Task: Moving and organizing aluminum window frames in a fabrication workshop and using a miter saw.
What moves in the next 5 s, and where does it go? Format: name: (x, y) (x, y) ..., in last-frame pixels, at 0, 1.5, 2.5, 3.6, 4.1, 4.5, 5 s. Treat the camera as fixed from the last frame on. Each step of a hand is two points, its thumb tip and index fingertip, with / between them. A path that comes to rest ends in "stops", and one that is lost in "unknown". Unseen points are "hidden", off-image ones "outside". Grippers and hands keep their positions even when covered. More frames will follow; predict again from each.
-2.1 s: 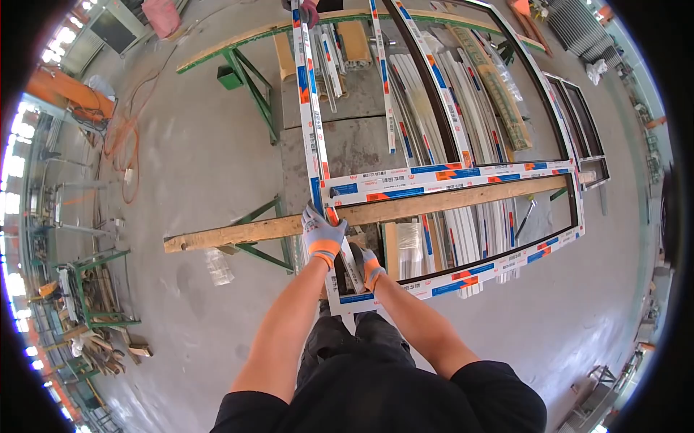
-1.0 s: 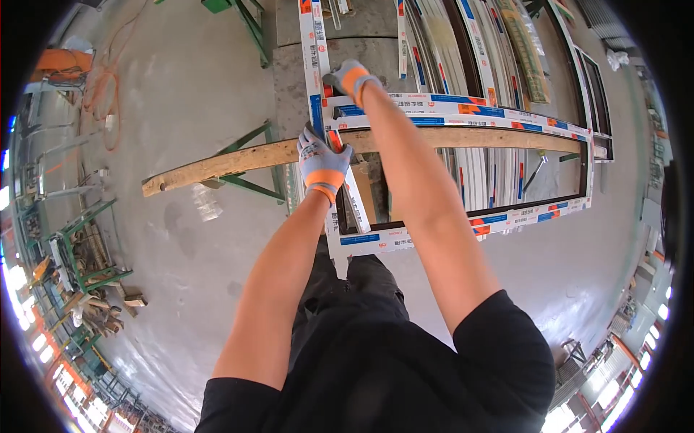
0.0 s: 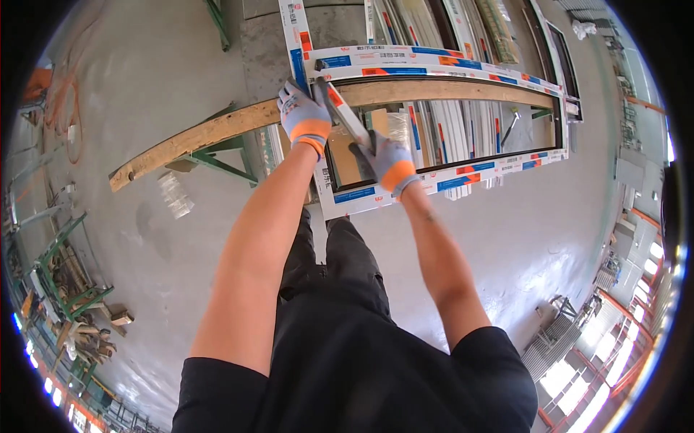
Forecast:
short aluminum trim strip: (347, 117) (240, 369) (66, 348) (46, 325) (37, 314) (38, 308) (37, 308)
left hand: (317, 86)/(289, 84) (242, 365)/(250, 366) (76, 362)/(73, 361) (51, 331)/(50, 331) (41, 320)/(38, 316) (42, 314)/(40, 310) (40, 313)/(39, 310)
right hand: (356, 149)/(372, 143) (336, 187)/(337, 164) (71, 349)/(75, 348) unknown

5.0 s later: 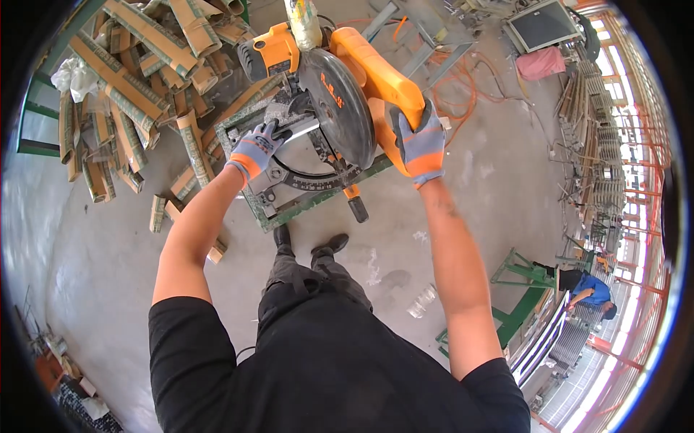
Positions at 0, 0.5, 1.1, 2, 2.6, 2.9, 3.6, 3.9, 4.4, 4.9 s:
short aluminum trim strip: (293, 130) (294, 128) (293, 129) (294, 128) (222, 180) (309, 291) (467, 385) (462, 409) (468, 417) (493, 396)
orange and gray miter saw: (336, 106) (337, 106) (335, 104) (332, 91) (338, 89) (338, 89) hidden hidden hidden hidden
left hand: (275, 142)/(274, 127) (278, 143)/(272, 124) (270, 144)/(277, 138) (273, 142)/(277, 135) (225, 202)/(230, 185) (306, 296)/(305, 284) (461, 388)/(460, 387) (463, 408)/(462, 407) (479, 386)/(478, 383) (508, 366)/(507, 362)
right hand: (395, 111)/(414, 99) (398, 114)/(411, 100) (394, 108)/(410, 98) (399, 81)/(418, 75) (464, 200)/(469, 191) (366, 369)/(363, 369) (460, 390)/(458, 387) (463, 406)/(461, 405) (468, 416)/(466, 417) (493, 396)/(490, 397)

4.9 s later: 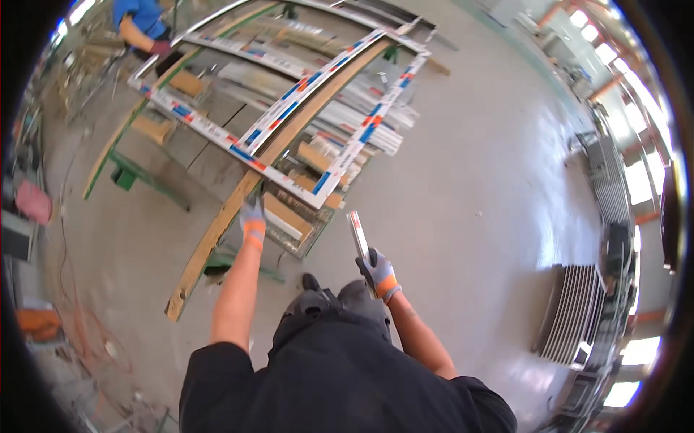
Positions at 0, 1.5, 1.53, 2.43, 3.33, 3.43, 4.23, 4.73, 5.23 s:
short aluminum trim strip: (361, 247) (267, 165) (268, 165) hidden hidden hidden hidden hidden hidden
aluminum window frame with protective tape: (287, 81) (287, 81) (287, 81) (284, 90) (287, 73) (290, 67) (388, 45) (453, 73) (498, 113)
left hand: (259, 198)/(253, 197) (245, 141)/(222, 158) (246, 141)/(222, 159) (362, 131)/(354, 115) (383, 101)/(369, 91) (383, 101)/(369, 90) (427, 82)/(426, 79) (473, 115)/(470, 111) (521, 155)/(518, 150)
right hand: (358, 259)/(364, 261) (268, 166)/(275, 169) (267, 166)/(276, 167) (446, 268)/(447, 272) (483, 213)/(481, 216) (476, 201)/(474, 203) (488, 216)/(485, 219) (490, 282)/(485, 284) (549, 285)/(545, 288)

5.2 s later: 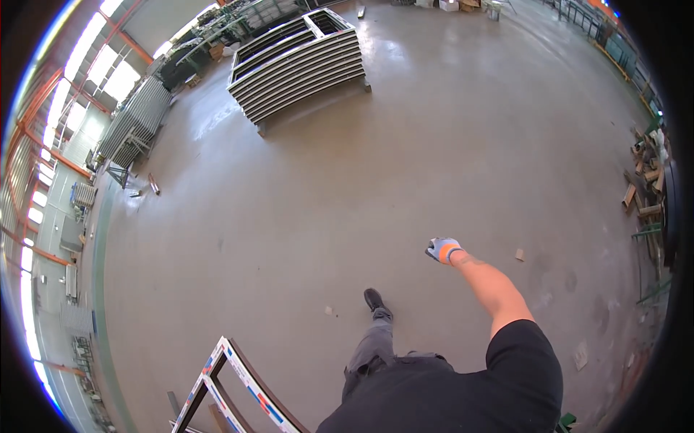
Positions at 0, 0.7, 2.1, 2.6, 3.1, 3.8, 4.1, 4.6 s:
aluminum window frame with protective tape: (222, 398) (217, 228) (266, 51) (282, 35) (289, 21) (292, 26) stops
left hand: outside (276, 210)/(263, 216) (326, 22)/(317, 23) (331, 9)/(326, 11) outside outside/(321, 0) (357, 1)/(359, 3) (405, 10)/(406, 12)
right hand: (430, 250)/(435, 249) (467, 181)/(471, 188) (423, 21)/(428, 23) (400, 4)/(401, 5) outside outside outside outside

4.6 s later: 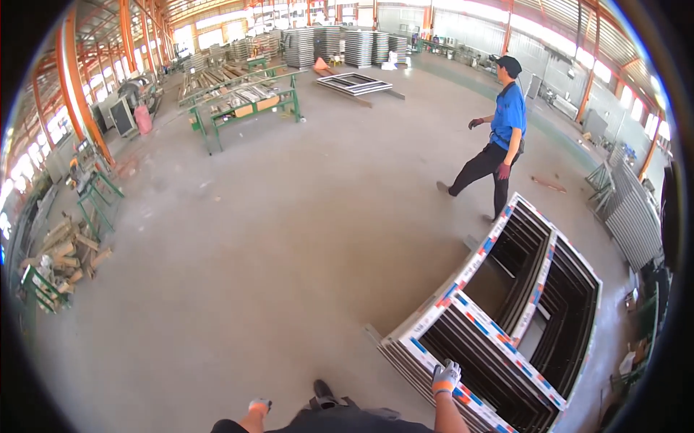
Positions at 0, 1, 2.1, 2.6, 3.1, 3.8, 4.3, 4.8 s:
left hand: (268, 402)/(268, 402) (282, 199)/(279, 201) (357, 110)/(355, 111) (385, 76)/(384, 78) (382, 82)/(381, 83) (383, 65)/(383, 65) (378, 67)/(379, 67) (374, 65)/(374, 65)
right hand: (442, 367)/(448, 363) (381, 163)/(385, 165) (418, 105)/(418, 106) (415, 102)/(415, 103) (421, 76)/(421, 78) (414, 77)/(414, 78) (392, 63)/(393, 64) (366, 71)/(367, 72)

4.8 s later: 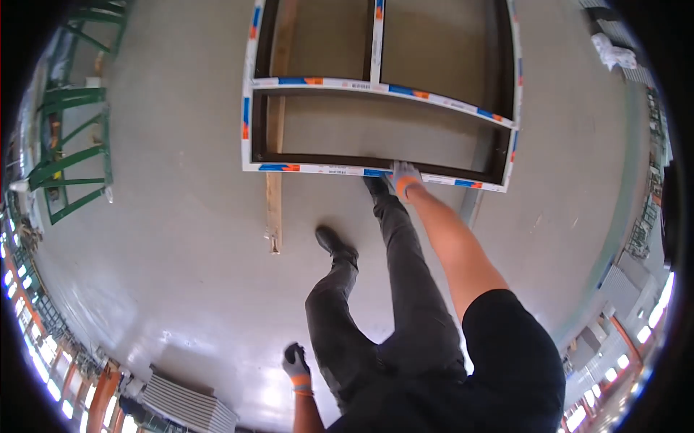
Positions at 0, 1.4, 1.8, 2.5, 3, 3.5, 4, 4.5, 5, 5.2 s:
aluminum window frame with protective tape: (380, 76) outside hidden hidden hidden hidden hidden hidden hidden hidden
left hand: (299, 349)/(299, 345) (356, 393)/(348, 384) (191, 379)/(192, 376) (109, 355)/(108, 355) (74, 351)/(76, 352) (41, 306)/(42, 305) unknown
right hand: (383, 175)/(395, 165) (257, 260)/(278, 250) (78, 270)/(88, 279) unknown

